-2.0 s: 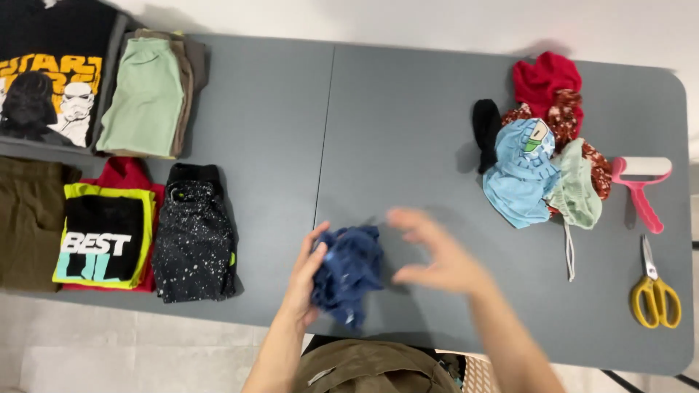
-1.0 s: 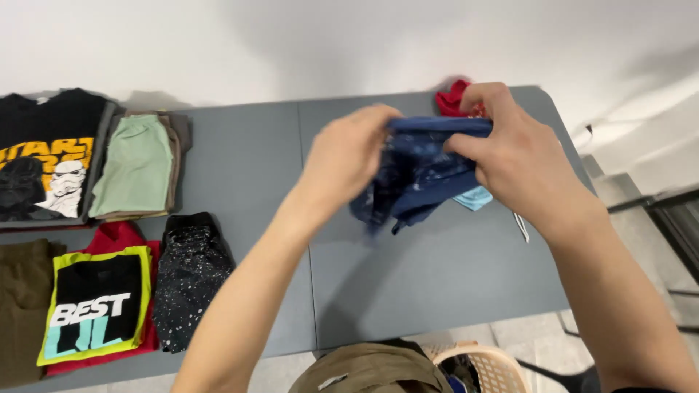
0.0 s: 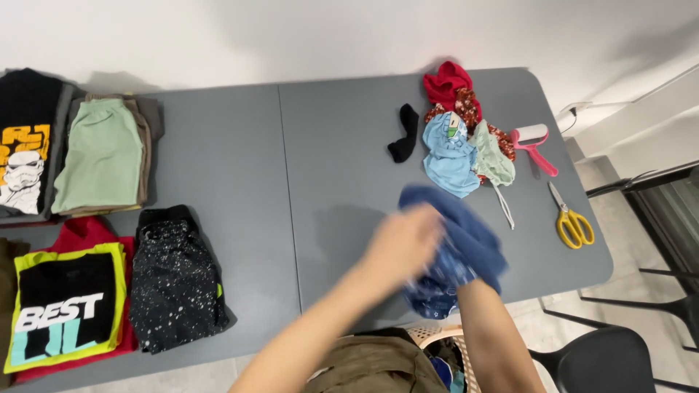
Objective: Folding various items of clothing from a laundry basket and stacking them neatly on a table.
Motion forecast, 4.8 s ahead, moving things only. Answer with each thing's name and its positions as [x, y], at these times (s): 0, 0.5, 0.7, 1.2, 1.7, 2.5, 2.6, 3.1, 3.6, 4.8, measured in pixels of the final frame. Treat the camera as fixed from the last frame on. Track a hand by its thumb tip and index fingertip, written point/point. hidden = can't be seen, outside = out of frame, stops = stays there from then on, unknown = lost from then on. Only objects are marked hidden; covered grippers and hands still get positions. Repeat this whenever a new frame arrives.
blue patterned sleeveless shirt: [457, 249] [452, 232] [485, 219] [426, 255] [395, 222] [370, 169] [361, 169] [360, 133] [361, 123] hidden
left hand: [432, 234]/[436, 218] [397, 279]/[401, 264] [388, 272]/[397, 262] [468, 209]/[463, 200] [320, 163]/[335, 158] [264, 144]/[279, 132] [268, 130]/[273, 127] [182, 131]/[195, 107] [209, 128]/[189, 87] unknown
right hand: [414, 245]/[411, 234] [497, 186]/[496, 167] [571, 163]/[577, 141] [437, 230]/[451, 205] [474, 221]/[459, 198] [498, 154]/[455, 138] [484, 143]/[457, 139] [505, 64]/[516, 63] [525, 68]/[531, 37] unknown

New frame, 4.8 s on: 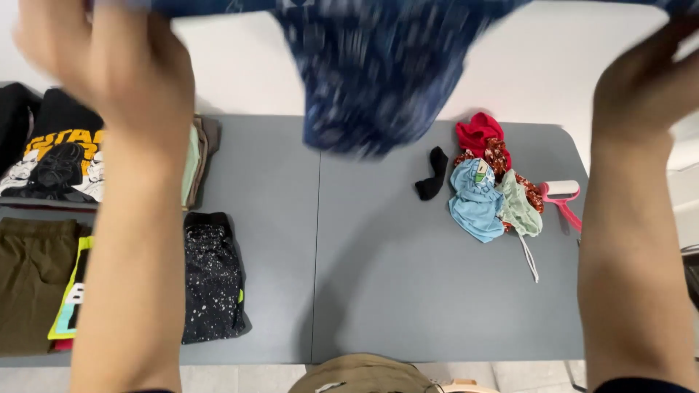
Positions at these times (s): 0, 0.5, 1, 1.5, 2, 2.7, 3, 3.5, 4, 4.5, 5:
blue patterned sleeveless shirt: hidden [369, 174] [360, 135] [350, 239] [349, 281] [347, 263] [347, 263] [352, 271] [356, 262] stops

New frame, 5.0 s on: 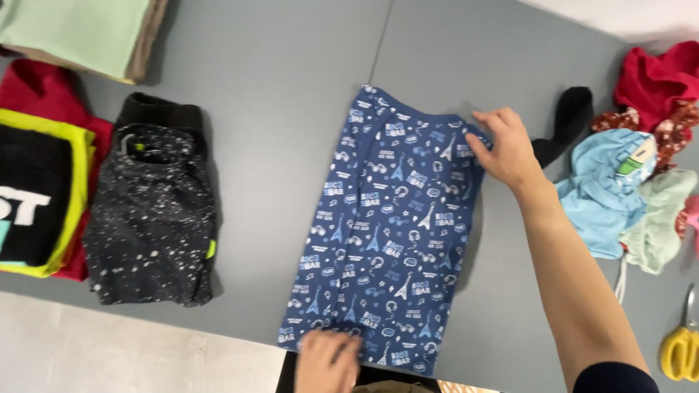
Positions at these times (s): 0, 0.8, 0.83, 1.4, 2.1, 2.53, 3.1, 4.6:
blue patterned sleeveless shirt: [384, 231] [385, 226] [385, 226] [368, 228] [377, 223] [379, 221] [360, 274] [372, 263]
left hand: [355, 355]/[359, 338] [422, 366]/[416, 379] [423, 369]/[414, 381] [359, 366]/[353, 349] [358, 356]/[351, 345] [331, 355]/[331, 343] outside/[301, 390] [272, 281]/[287, 287]
right hand: [466, 136]/[470, 114] [495, 153]/[480, 150] [492, 153]/[479, 149] [443, 133]/[453, 131] [414, 224]/[399, 213] [384, 323]/[380, 312] outside [389, 370]/[384, 351]

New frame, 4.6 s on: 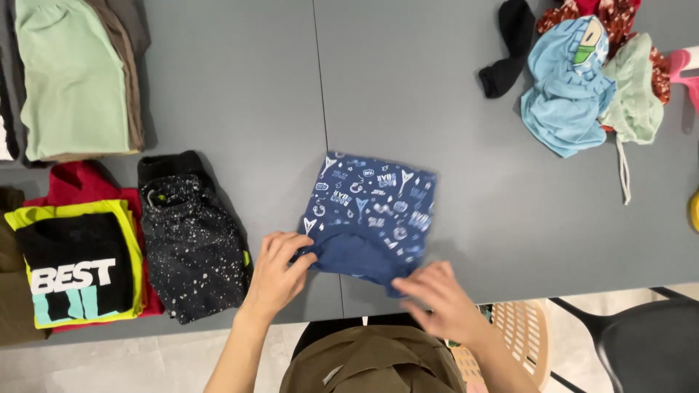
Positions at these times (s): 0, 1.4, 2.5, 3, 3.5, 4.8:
blue patterned sleeveless shirt: [371, 218] [366, 228] [358, 248] [335, 241] stops
stack of black and neon yellow shirts: [79, 265] [79, 265] [79, 265] [79, 265] [79, 265] [111, 262]
left hand: [297, 259]/[310, 259] [321, 258]/[298, 252] [317, 276]/[307, 272] [339, 283]/[321, 261] [129, 326]/[101, 327] [76, 274]/[60, 273]
right hand: [415, 299]/[401, 283] [385, 200]/[399, 183] [400, 238]/[396, 206] [331, 259]/[315, 235] [308, 237]/[293, 225] [115, 276]/[160, 240]

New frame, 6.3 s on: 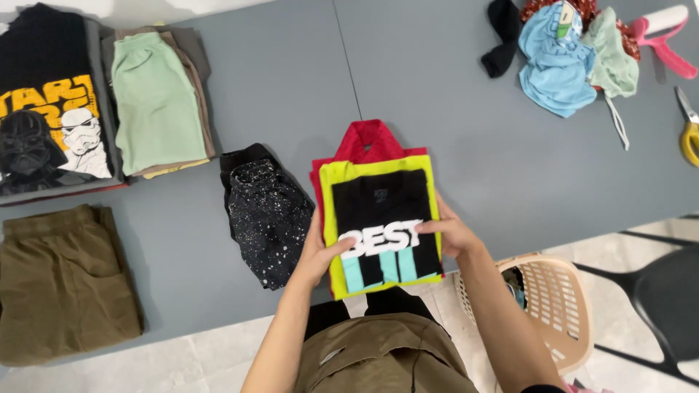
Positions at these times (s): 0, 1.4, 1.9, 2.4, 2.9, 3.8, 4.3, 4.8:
blue patterned sleeveless shirt: [382, 213] [382, 213] [382, 213] [382, 213] [382, 213] [382, 213] [373, 161] [355, 205]
stack of black and neon yellow shirts: [381, 227] [179, 271] [181, 272] [135, 344] [342, 294] [386, 214] [387, 212] [382, 257]
red collared shirt: [368, 147] [192, 257] stops
left hand: [363, 240]/[323, 196] [229, 309]/[221, 280] [199, 322]/[189, 294] [104, 335]/[99, 304] [282, 278]/[280, 245] [369, 226]/[347, 205] [378, 205]/[347, 197] [344, 281]/[316, 226]
right hand: [405, 237]/[411, 181] [238, 313]/[235, 296] [185, 259]/[200, 251] [149, 353]/[112, 343] [351, 287]/[347, 255] [404, 214]/[414, 199] [395, 189]/[413, 178] [408, 236]/[397, 204]

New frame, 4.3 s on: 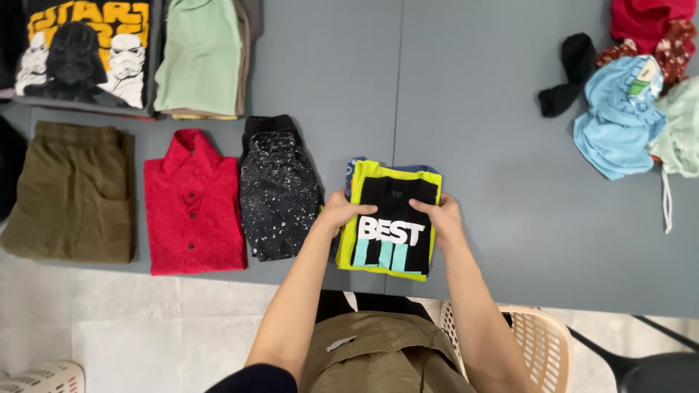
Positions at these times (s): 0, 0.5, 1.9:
blue patterned sleeveless shirt: [393, 168] [360, 207] [194, 158]
stack of black and neon yellow shirts: [391, 222] [370, 266] [186, 215]
left hand: [383, 213]/[356, 195] [324, 278]/[314, 216] [162, 239]/[147, 212]
right hand: [406, 202]/[428, 196] [402, 254]/[400, 218] [209, 252]/[232, 236]

